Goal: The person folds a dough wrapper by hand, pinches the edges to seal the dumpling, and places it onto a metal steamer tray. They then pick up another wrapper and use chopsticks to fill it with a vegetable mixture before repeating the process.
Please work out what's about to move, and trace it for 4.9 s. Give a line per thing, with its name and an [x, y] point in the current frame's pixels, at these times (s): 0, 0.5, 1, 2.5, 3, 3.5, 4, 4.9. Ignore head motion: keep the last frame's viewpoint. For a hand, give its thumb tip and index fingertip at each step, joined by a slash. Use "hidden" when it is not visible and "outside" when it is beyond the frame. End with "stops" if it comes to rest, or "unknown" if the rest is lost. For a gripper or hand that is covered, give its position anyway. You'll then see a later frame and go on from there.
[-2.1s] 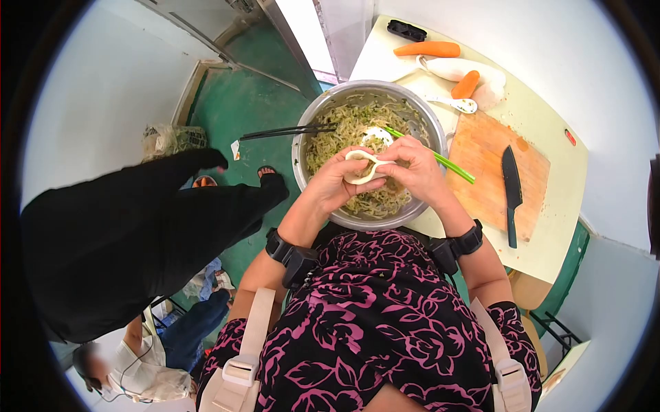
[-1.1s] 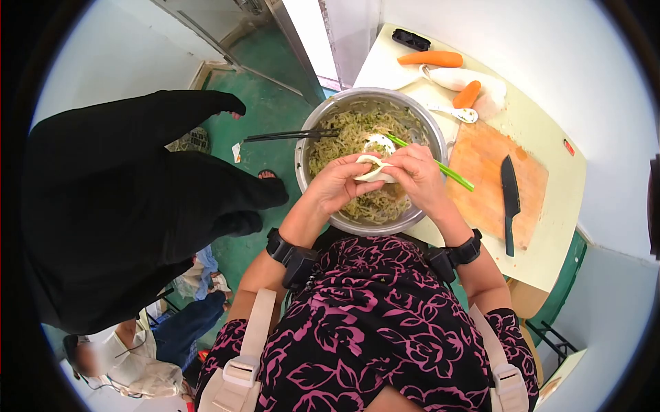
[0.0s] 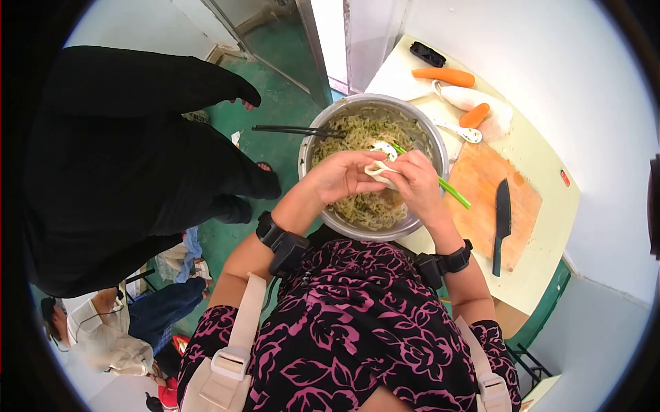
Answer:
filled white dumpling: [381, 174] [389, 161] [386, 173] [382, 178] [392, 160] [380, 159] [385, 164] [385, 174]
left hand: [371, 159]/[387, 157] [395, 170]/[398, 149] [399, 184]/[400, 165] [358, 142]/[359, 130] [391, 174]/[395, 161] [356, 142]/[368, 138] [372, 143]/[381, 147] [381, 142]/[370, 124]
right hand: [388, 173]/[389, 165] [403, 151]/[403, 140] [399, 161]/[399, 154] [409, 156]/[391, 155] [399, 163]/[404, 148] [408, 152]/[401, 148] [401, 159]/[399, 154] [388, 169]/[386, 161]

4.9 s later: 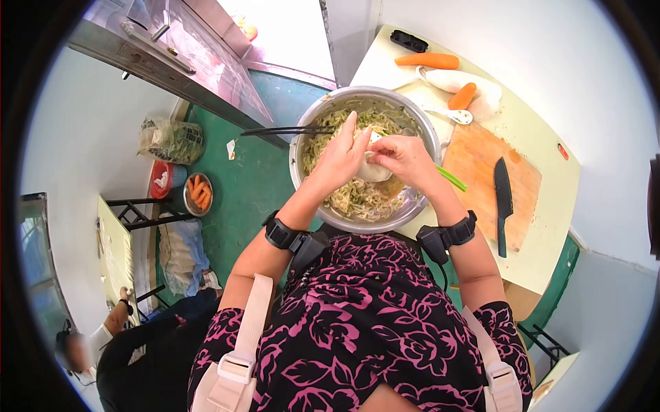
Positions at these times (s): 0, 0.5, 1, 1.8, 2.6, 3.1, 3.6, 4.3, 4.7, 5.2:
filled white dumpling: [373, 163] [361, 149] [361, 148] [359, 157] [357, 147] [358, 153] [359, 143] [357, 141] [361, 147] [363, 148]
left hand: [365, 132]/[354, 116] [367, 149]/[365, 132] [358, 141]/[361, 128] [351, 138]/[362, 142] [350, 136]/[356, 129] [356, 140]/[362, 137] [352, 136]/[359, 127] [352, 135]/[357, 125] [356, 137]/[363, 130] [358, 138]/[364, 128]
right hand: [375, 157]/[373, 150] [378, 141]/[376, 137] [380, 134]/[373, 135] [373, 147]/[375, 157] [385, 148]/[383, 164] [376, 146]/[382, 157] [387, 147]/[385, 160] [381, 147]/[381, 159] [385, 150]/[389, 159] [384, 148]/[389, 161]

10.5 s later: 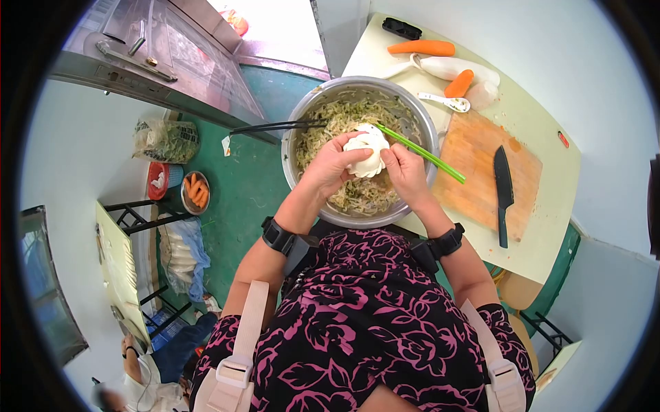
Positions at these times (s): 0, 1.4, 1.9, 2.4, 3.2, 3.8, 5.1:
filled white dumpling: [365, 154] [365, 149] [367, 159] [368, 156] [368, 159] [368, 168] [371, 169]
left hand: [369, 151]/[370, 135] [358, 138]/[359, 124] [368, 147]/[371, 135] [368, 156]/[367, 127] [364, 154]/[368, 135] [369, 157]/[375, 143] [370, 161]/[378, 143]
right hand: [383, 152]/[390, 162] [392, 153]/[390, 166] [384, 155]/[390, 164] [400, 151]/[396, 165] [391, 161]/[394, 172] [387, 164]/[391, 173] [391, 168]/[394, 179]

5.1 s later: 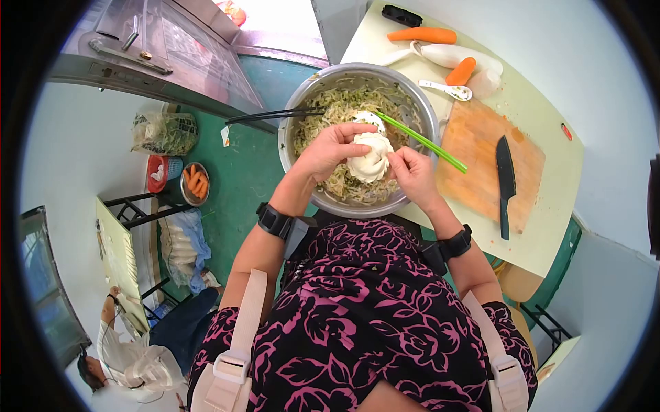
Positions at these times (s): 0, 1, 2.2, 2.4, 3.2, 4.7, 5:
filled white dumpling: [369, 158] [378, 157] [384, 165] [382, 159] [417, 171] [533, 179] [460, 146]
left hand: [368, 149]/[377, 130] [372, 145]/[379, 142] [371, 152]/[377, 146] [366, 152]/[371, 144] [394, 161]/[395, 151] [370, 142]/[376, 141] [447, 158]/[446, 150]
right hand: [390, 156]/[393, 168] [385, 149]/[381, 146] [387, 163]/[381, 154] [394, 159]/[383, 155] [408, 175]/[403, 162] [541, 182]/[535, 170] [477, 137]/[465, 128]

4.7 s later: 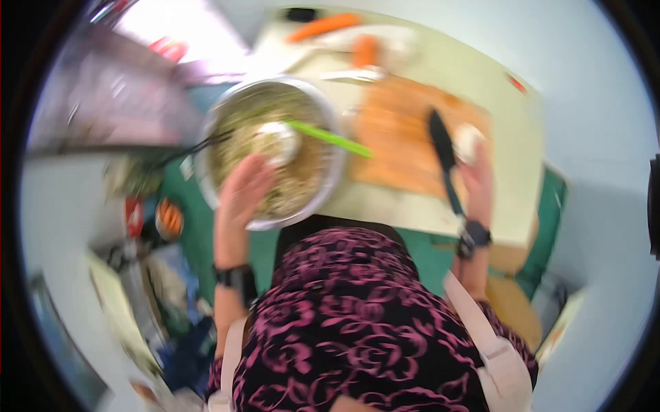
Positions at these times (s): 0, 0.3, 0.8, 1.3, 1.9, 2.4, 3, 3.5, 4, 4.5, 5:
filled white dumpling: [468, 143] [343, 134] [277, 173] [273, 181] [232, 198] [157, 239] [112, 285] [117, 302] [115, 299] [115, 299] hidden
flat round dough wrapper: hidden hidden hidden hidden hidden hidden hidden hidden [126, 318] [119, 296] [148, 234]
left hand: [248, 160]/[259, 156] [313, 155]/[324, 145] [265, 175]/[269, 165] [257, 179]/[262, 166] [209, 199]/[226, 182] [144, 251]/[150, 239] [159, 339]/[160, 334] [135, 325]/[141, 321] [125, 324]/[127, 323] [115, 298]/[116, 297] [140, 236]/[143, 222]
right hand: [477, 145]/[469, 133] [361, 119]/[353, 113] [275, 164]/[273, 156] [270, 160]/[267, 162] [235, 169]/[227, 183] [153, 241]/[156, 234] [113, 284]/[113, 282] [117, 300]/[115, 296] [117, 293]/[114, 288] [116, 296]/[119, 293] [143, 231]/[151, 224]

